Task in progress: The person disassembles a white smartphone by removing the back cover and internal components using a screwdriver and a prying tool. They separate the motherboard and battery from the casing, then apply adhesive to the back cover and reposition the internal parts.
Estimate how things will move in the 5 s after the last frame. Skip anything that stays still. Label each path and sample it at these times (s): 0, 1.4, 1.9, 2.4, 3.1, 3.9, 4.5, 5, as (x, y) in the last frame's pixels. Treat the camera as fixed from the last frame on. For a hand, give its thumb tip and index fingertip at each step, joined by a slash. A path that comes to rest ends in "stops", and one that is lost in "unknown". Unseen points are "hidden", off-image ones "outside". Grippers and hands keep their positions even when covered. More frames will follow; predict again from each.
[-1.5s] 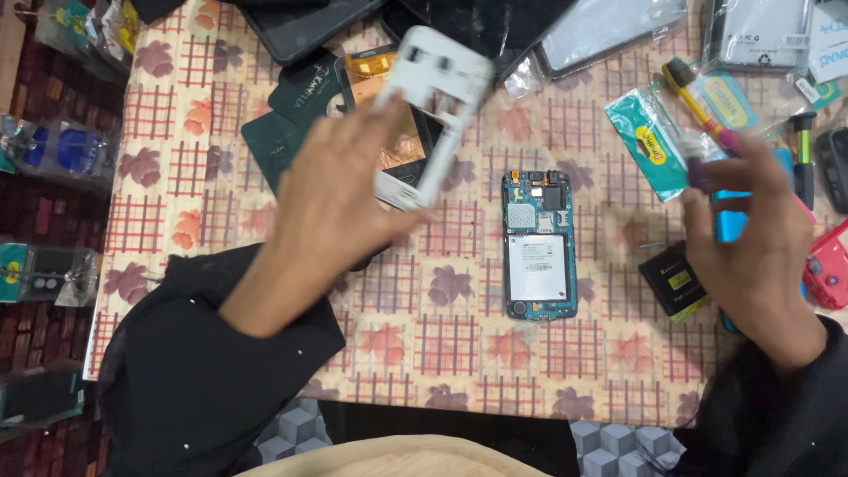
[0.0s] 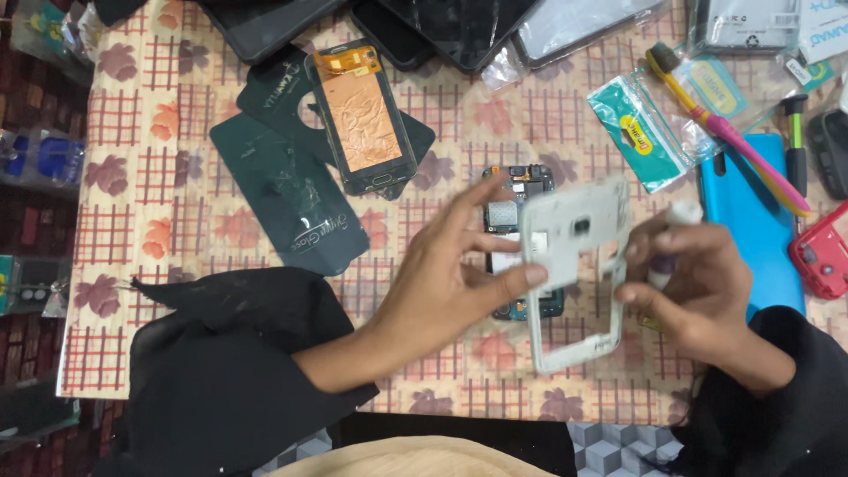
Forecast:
white phone housing frame: (574, 274) (581, 357) (582, 362) (381, 167) (338, 199) (527, 235) (523, 234) (519, 234)
purple screwdriver with white cap: (665, 258) (659, 287) (668, 302) (726, 206) (739, 207) (714, 225) (696, 243) (662, 323)
left hand: (546, 269)/(503, 176) (558, 338)/(557, 328) (558, 349)/(563, 333) (353, 131)/(339, 62) (349, 204)/(307, 124) (524, 237)/(515, 147) (515, 237)/(514, 157) (533, 297)/(524, 162)
right hand: (626, 292)/(659, 246) (670, 302)/(649, 258) (637, 355)/(660, 295) (701, 203)/(732, 150) (696, 210)/(710, 197) (664, 223)/(786, 209) (651, 254)/(732, 229) (656, 356)/(601, 291)

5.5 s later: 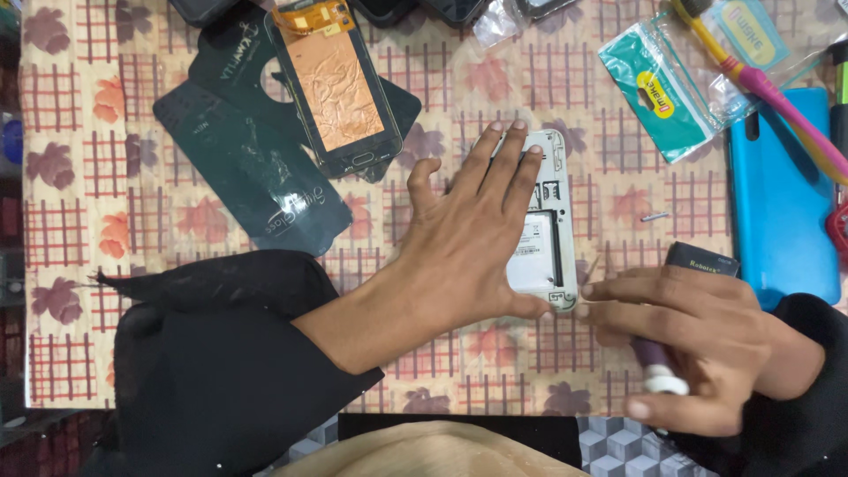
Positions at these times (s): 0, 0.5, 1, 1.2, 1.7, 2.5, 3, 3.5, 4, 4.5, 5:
phone body with blue motherboard: (531, 238) (531, 238) (531, 238) (531, 257) (536, 254) (534, 244) (530, 244) (530, 244) (530, 244) (532, 237) (529, 245)
purple screwdriver with white cap: (649, 355) (656, 352) hidden hidden hidden (595, 326) (599, 329) (625, 337) (617, 326) (604, 327) (591, 321)
left hand: (536, 321)/(524, 157) (533, 312)/(520, 160) (516, 252)/(513, 149) (519, 226)/(515, 137) (523, 228)/(516, 146) (531, 252)/(529, 165) (526, 320)/(544, 210) (556, 316)/(555, 228) (489, 357)/(463, 343) (497, 373)/(465, 373) (506, 374)/(501, 344)
right hand: (636, 393)/(605, 305) (587, 347)/(595, 351) (586, 334)/(560, 309) (593, 327)/(580, 314) (598, 327)/(565, 311) (591, 319)/(573, 300) (595, 319)/(575, 298) (595, 329)/(598, 300) (576, 314)/(595, 290) (584, 316)/(585, 293) (593, 319)/(575, 294)

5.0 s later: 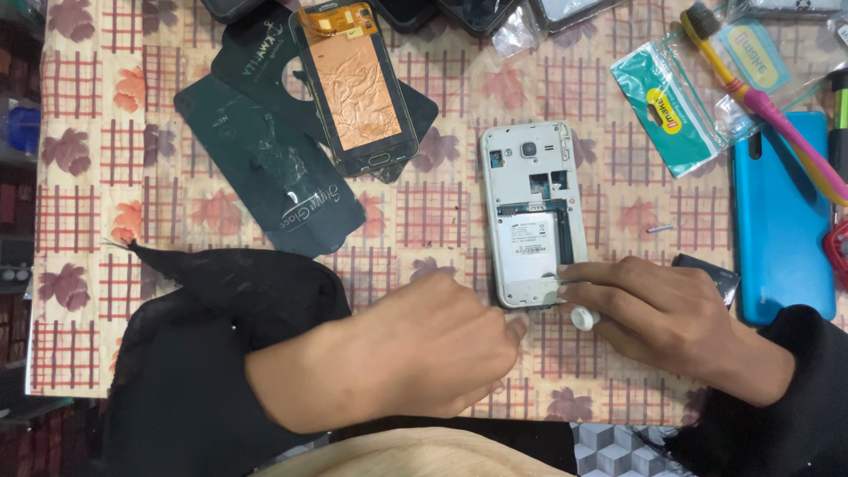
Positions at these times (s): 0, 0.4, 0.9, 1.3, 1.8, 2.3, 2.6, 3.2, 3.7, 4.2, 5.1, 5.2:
white phone housing frame: (534, 215) (535, 221) (531, 222) (531, 222) (545, 221) (558, 213) (568, 199) (575, 189) (626, 274) (638, 294) (563, 206) (564, 219)
purple screwdriver with white cap: (588, 317) (581, 320) (581, 331) (587, 328) (628, 266) (635, 259) (628, 261) (616, 264) (705, 251) (721, 287) (709, 243) (693, 247)
left hand: (503, 363)/(500, 334) (520, 241)/(525, 154) (524, 284)/(517, 158) (524, 304)/(518, 156) (531, 322)/(535, 169) (550, 307)/(534, 262) (556, 282)/(535, 246) (564, 264)/(539, 237) (576, 355)/(560, 313) (593, 371)/(579, 325) (555, 323)/(532, 277) (554, 335)/(532, 284)
right hand: (591, 315)/(574, 289) (588, 313)/(565, 296) (594, 320)/(563, 303) (579, 316)/(563, 303) (630, 274)/(595, 234) (638, 259)/(609, 224) (618, 271)/(592, 230) (625, 273)/(608, 240) (622, 223)/(678, 182) (652, 260)/(677, 218) (652, 215)/(652, 188) (637, 237)/(638, 184)

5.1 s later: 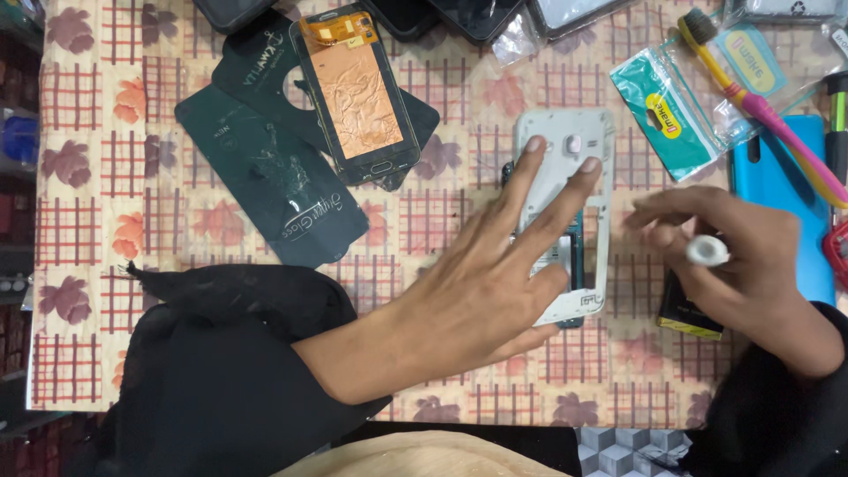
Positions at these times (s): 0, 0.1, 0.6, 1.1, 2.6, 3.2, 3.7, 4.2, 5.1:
white phone housing frame: (560, 216) (561, 229) (555, 246) (550, 245) (560, 281) (594, 287) (595, 260) (629, 188) (703, 147)
phone body with blue motherboard: (549, 246) (549, 246) (549, 246) (551, 254) (560, 295) (591, 300) (594, 279) (614, 210) (684, 178)
purple screwdriver with white cap: (706, 253) (690, 256) (640, 257) (628, 274) (645, 268) (684, 260) (688, 266) (668, 260) (714, 258)
phone display with copper backing: (355, 95) (355, 95) (355, 95) (355, 95) (355, 95) (355, 95) (355, 95) (355, 95) (360, 123)
left hand: (554, 333)/(530, 287) (552, 345)/(529, 295) (541, 354)/(521, 301) (532, 348)/(541, 217) (542, 291)/(543, 186) (579, 274)/(565, 265) (572, 255)/(552, 250) (569, 291)/(568, 259) (362, 90)/(281, 67)
right hand: (649, 224)/(649, 197) (634, 245)/(634, 192) (604, 275)/(602, 224) (608, 288)/(599, 246) (587, 281)/(618, 228) (627, 262)/(649, 258) (634, 274)/(633, 260) (618, 279)/(617, 262) (679, 249)/(674, 223)

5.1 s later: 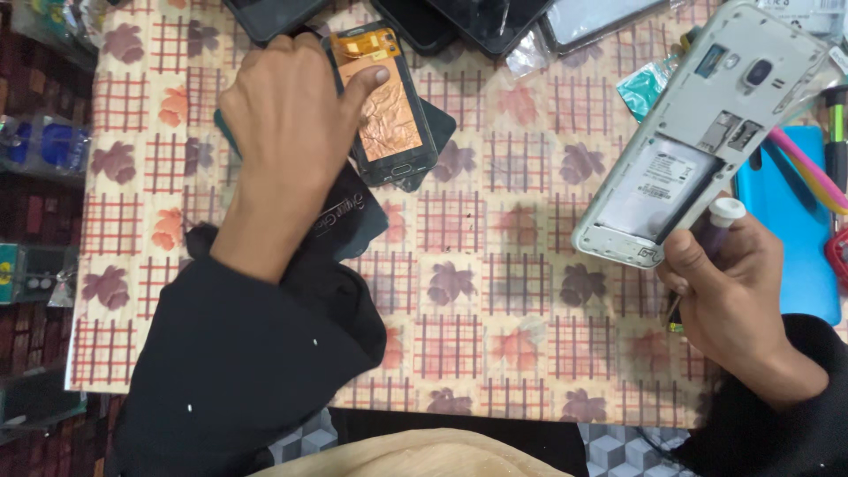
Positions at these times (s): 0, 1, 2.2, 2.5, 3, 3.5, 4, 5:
white phone housing frame: (700, 136) (644, 190) (599, 221) (590, 223) (599, 221) (583, 213) (571, 234) (580, 263)
phone body with blue motherboard: (680, 160) (630, 212) (597, 237) (588, 240) (594, 239) (581, 229) (566, 246) (568, 277)
purple screwdriver with white cap: (710, 241) (685, 259) (673, 265) (667, 264) (671, 272) (668, 275) (631, 276) (626, 319)
phone display with copper backing: (382, 106) (465, 190) (525, 235) (517, 237) (518, 239) (511, 246) (503, 261) hidden
left hand: (382, 81)/(309, 58) (464, 112)/(462, 87) (526, 180)/(542, 156) (530, 181)/(536, 166) (528, 191)/(535, 170) (519, 172)/(520, 117) (540, 193)/(545, 151) (551, 226)/(558, 189)
right hand: (677, 232)/(673, 209) (646, 269)/(634, 246) (638, 273)/(631, 238) (633, 274)/(624, 239) (632, 274)/(658, 208) (627, 273)/(652, 206) (588, 287)/(600, 253) (586, 332)/(634, 278)

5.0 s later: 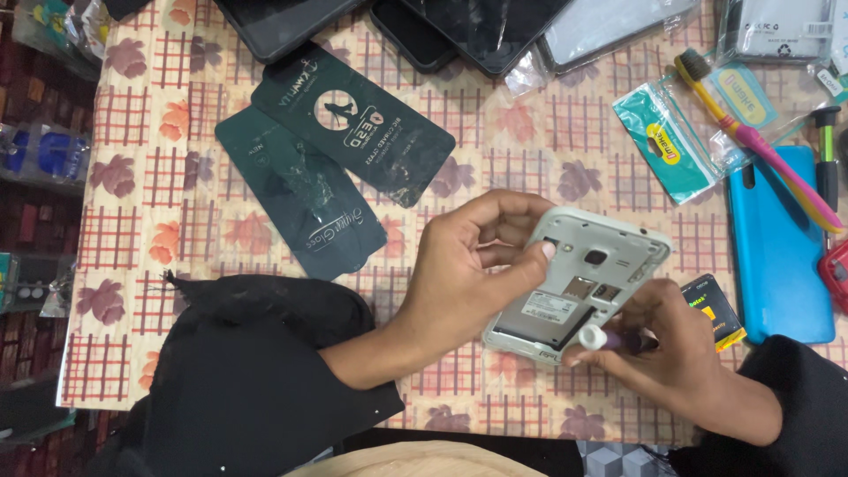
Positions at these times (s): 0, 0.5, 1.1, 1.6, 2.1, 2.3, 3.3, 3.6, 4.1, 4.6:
white phone housing frame: (575, 286) (580, 287) (579, 285) (616, 260) (626, 252) (586, 283) (581, 281) (560, 278) (556, 283) (553, 287)
phone body with blue motherboard: (563, 299) (572, 302) (570, 298) (604, 278) (613, 271) (579, 298) (577, 293) (559, 288) (555, 294) (557, 297)
purple screwdriver with white cap: (620, 341) (642, 354) (656, 352) (665, 331) (666, 322) (653, 324) (667, 246) (617, 244) (617, 242) (744, 301)
left hand: (548, 252)/(554, 215) (534, 249)/(534, 213) (537, 249)/(548, 234) (567, 283)/(573, 234) (575, 292)/(563, 273) (568, 268)/(568, 264) (495, 207)/(497, 198) (442, 210)/(440, 212) (448, 204)/(458, 205) (557, 304)/(561, 272)
right hand: (581, 353)/(627, 299) (613, 363)/(641, 305) (608, 343)/(614, 305) (621, 333)/(636, 300) (630, 331)/(643, 290) (620, 334)/(618, 297) (617, 254)/(623, 225) (607, 279)/(599, 201) (621, 275)/(625, 203) (723, 304)/(742, 277)

